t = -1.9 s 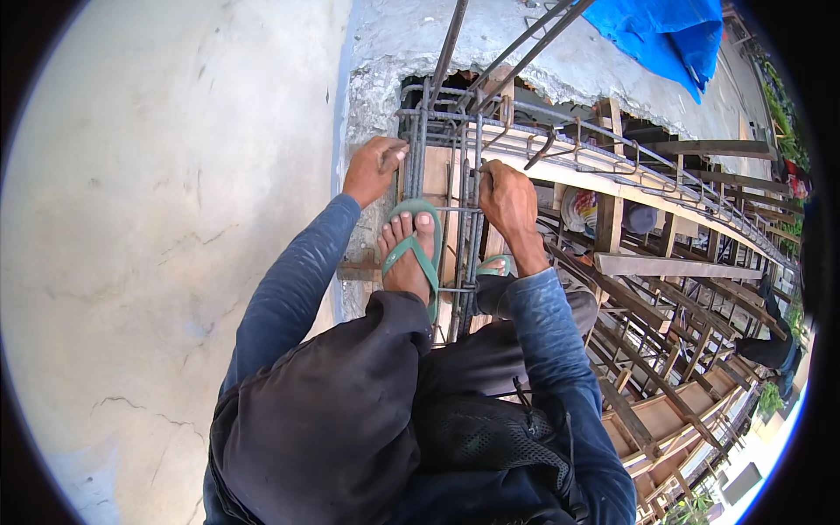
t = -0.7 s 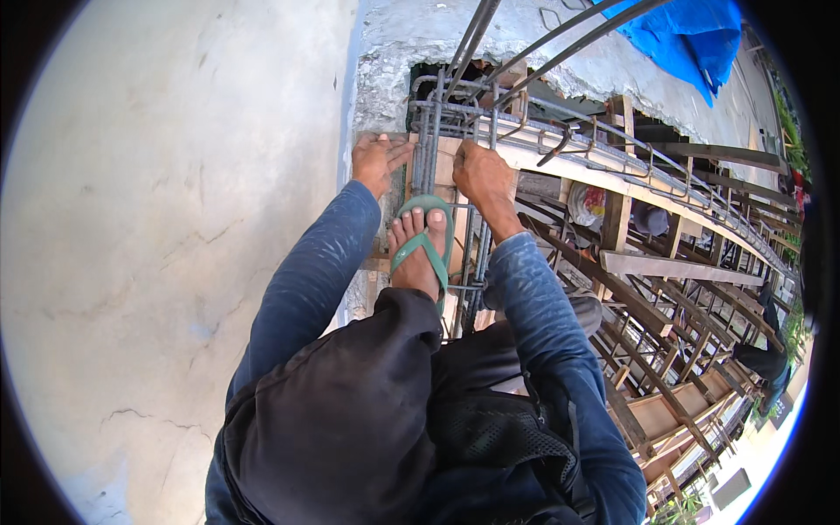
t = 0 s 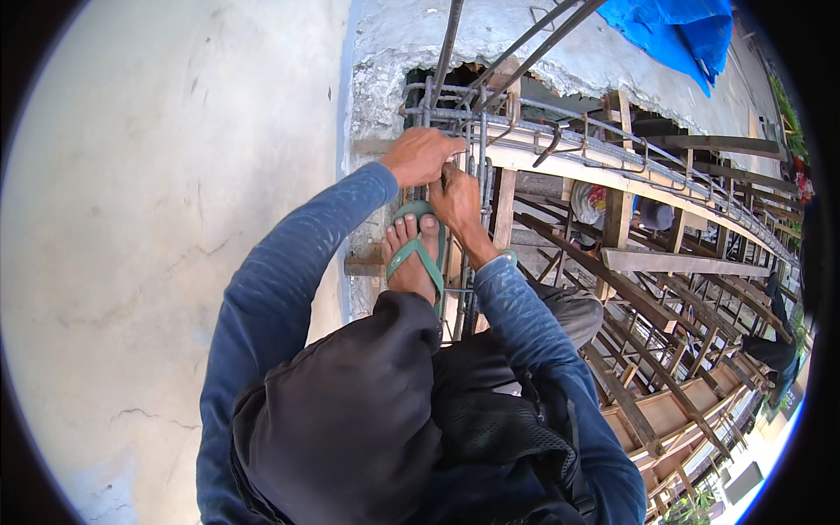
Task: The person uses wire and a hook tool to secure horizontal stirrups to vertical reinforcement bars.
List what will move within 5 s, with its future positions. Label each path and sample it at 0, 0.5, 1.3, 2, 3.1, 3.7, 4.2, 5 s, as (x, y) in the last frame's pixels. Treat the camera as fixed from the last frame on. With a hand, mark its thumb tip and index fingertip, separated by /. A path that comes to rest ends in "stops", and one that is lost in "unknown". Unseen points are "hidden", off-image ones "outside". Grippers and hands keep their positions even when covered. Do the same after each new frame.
left hand: (442, 159)/(455, 154) (445, 151)/(457, 151) (459, 155)/(458, 151) (409, 152)/(424, 156) (421, 159)/(421, 152) (429, 162)/(429, 151) (428, 166)/(424, 146) (431, 169)/(435, 163)
right hand: (437, 173)/(439, 177) (435, 177)/(439, 172) (438, 174)/(441, 178) (441, 173)/(427, 157) (448, 161)/(439, 163) (446, 148)/(453, 152) (444, 133)/(444, 131) (439, 134)/(440, 127)

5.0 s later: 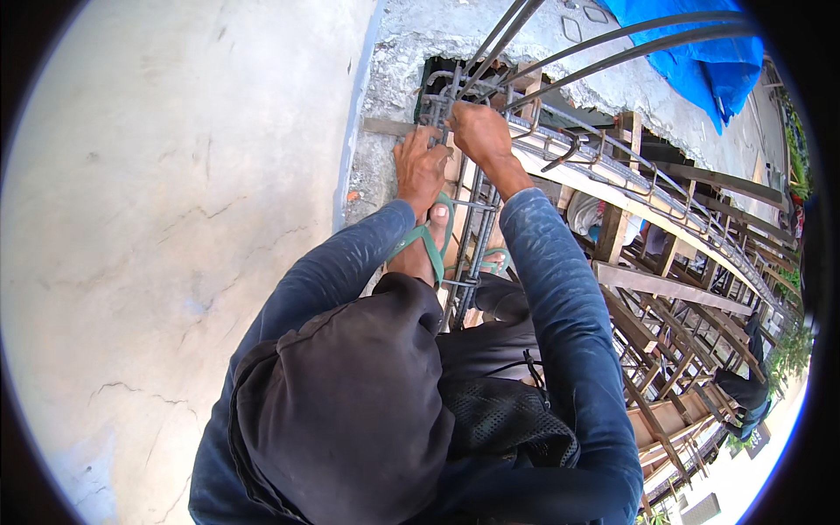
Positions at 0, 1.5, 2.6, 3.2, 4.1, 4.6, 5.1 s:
metal pincer pliers with orange bands: (566, 154) (566, 154) (566, 154) (566, 154) (566, 154) (562, 154) (623, 177)
left hand: (444, 158)/(449, 153) (433, 145)/(439, 144) (418, 132)/(413, 131) (425, 119)/(404, 132) (431, 161)/(432, 159) (431, 110)/(420, 106) (546, 179)/(558, 140)
right hand: (459, 125)/(460, 118) (413, 230)/(421, 212) (398, 262)/(405, 235) (391, 269)/(401, 237) (545, 160)/(574, 162) (558, 148)/(561, 156) (611, 180)/(615, 181)

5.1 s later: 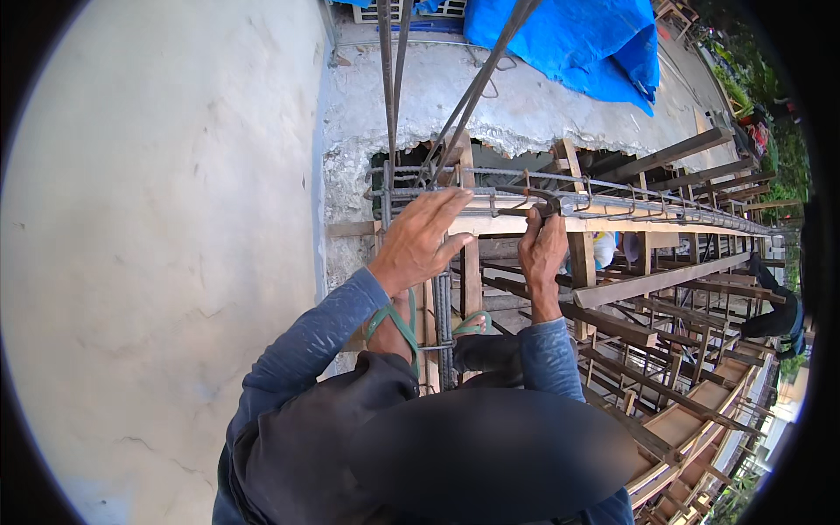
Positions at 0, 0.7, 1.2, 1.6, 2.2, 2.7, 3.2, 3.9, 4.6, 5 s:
metal pincer pliers with orange bands: (535, 201) (473, 273) (510, 287) (518, 305) (513, 293) (514, 292) (514, 303) (518, 292) (408, 227) (399, 224)
left hand: (465, 229)/(463, 195) (479, 247)/(495, 258) (476, 303)/(473, 277) outside outside outside outside (500, 8)/(514, 21) (375, 244)/(380, 240) (380, 253)/(385, 245)
right hand: (534, 208)/(539, 208) (468, 299)/(486, 274) (494, 310)/(494, 299) (505, 307)/(500, 312) (500, 301)/(498, 299) (502, 301)/(499, 300) (505, 310)/(502, 308) (503, 317)/(503, 304) (451, 231)/(445, 203) (436, 232)/(438, 205)

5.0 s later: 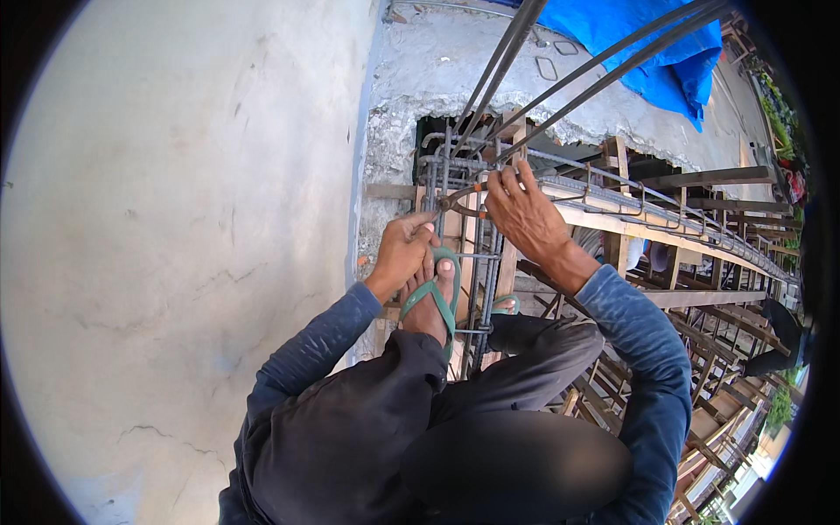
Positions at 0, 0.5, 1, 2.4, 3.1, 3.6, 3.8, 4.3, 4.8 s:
metal pincer pliers with orange bands: (466, 201) (468, 206) (486, 218) (477, 228) (501, 244) (506, 235) stops
left hand: (432, 226)/(437, 218) (424, 208)/(434, 190) (473, 231)/(478, 178) (435, 290)/(459, 281) (507, 264)/(524, 229) (507, 244)/(522, 223) (508, 245)/(518, 227) (516, 257)/(510, 237) (515, 251)/(525, 224)
right hand: (497, 213)/(503, 185) (504, 226)/(499, 218) (508, 240)/(510, 234) (502, 266)/(517, 259) (503, 279)/(509, 269) (517, 266)/(538, 223) (520, 247)/(534, 219) (522, 255)/(535, 247) (518, 262)/(530, 261)

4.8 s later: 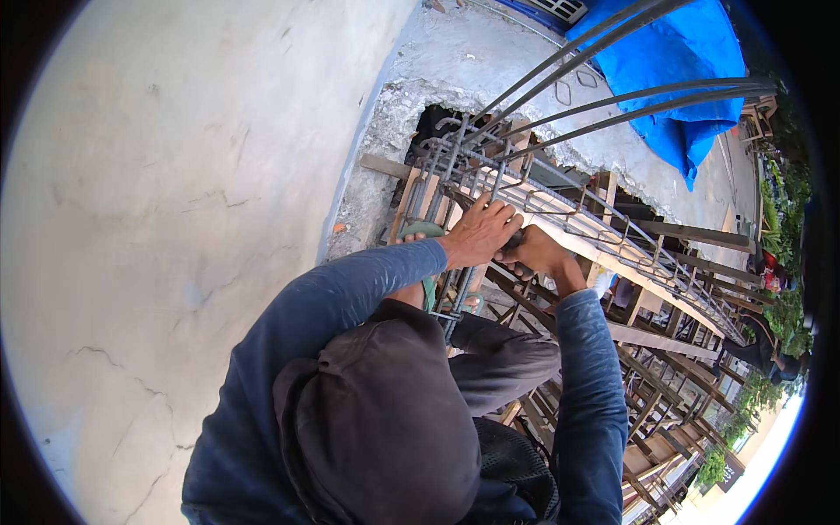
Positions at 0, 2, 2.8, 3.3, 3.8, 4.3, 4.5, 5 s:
metal pincer pliers with orange bands: (496, 230) (504, 224) (503, 214) (508, 214) (498, 257) (478, 232) (462, 217) (453, 222)
left hand: (500, 248)/(515, 224) (498, 232)/(511, 206) (503, 222)/(513, 202) (505, 224)/(508, 208) (490, 258)/(495, 243) (487, 236)/(482, 221) (475, 224)/(478, 207) (472, 223)/(482, 200)
right hand: (502, 257)/(512, 260) (513, 254)/(515, 244) (528, 221)/(532, 219) (526, 221)/(533, 216) (494, 270)/(520, 244) (518, 264)/(564, 245) (486, 259)/(488, 233) (460, 251)/(462, 250)

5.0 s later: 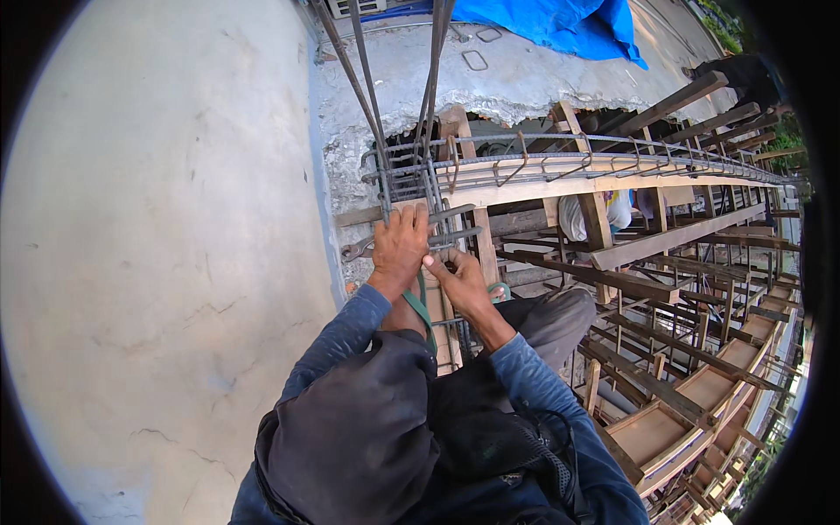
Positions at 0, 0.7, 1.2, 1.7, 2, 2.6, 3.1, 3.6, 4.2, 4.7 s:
metal pincer pliers with orange bands: (407, 238) (420, 233) (334, 211) (394, 210) (404, 214) stops
bunch of thin tie wires: hidden (499, 233) (531, 250) (574, 249) (570, 249) (561, 242) (512, 291) (600, 266) (565, 292) hidden
thin tie wire piece: hidden hidden hidden hidden hidden (521, 231) (318, 162) (274, 151) (473, 239) (477, 255)
left hand: (427, 229)/(423, 205) (428, 241)/(427, 228) (349, 190)/(357, 208) (410, 220)/(390, 193) (433, 228)/(424, 194) (499, 256)/(513, 227) (325, 159)/(365, 172) (286, 150)/(331, 166) (466, 226)/(468, 255) (467, 238)/(478, 253)
right hand: (427, 259)/(436, 256) (515, 233)/(525, 245) (553, 242)/(549, 256) (605, 254)/(598, 265) (605, 260)/(599, 270) (591, 252)/(583, 263) (525, 290)/(519, 302) (616, 275)/(621, 274) (583, 300)/(575, 290) (489, 271)/(480, 283)

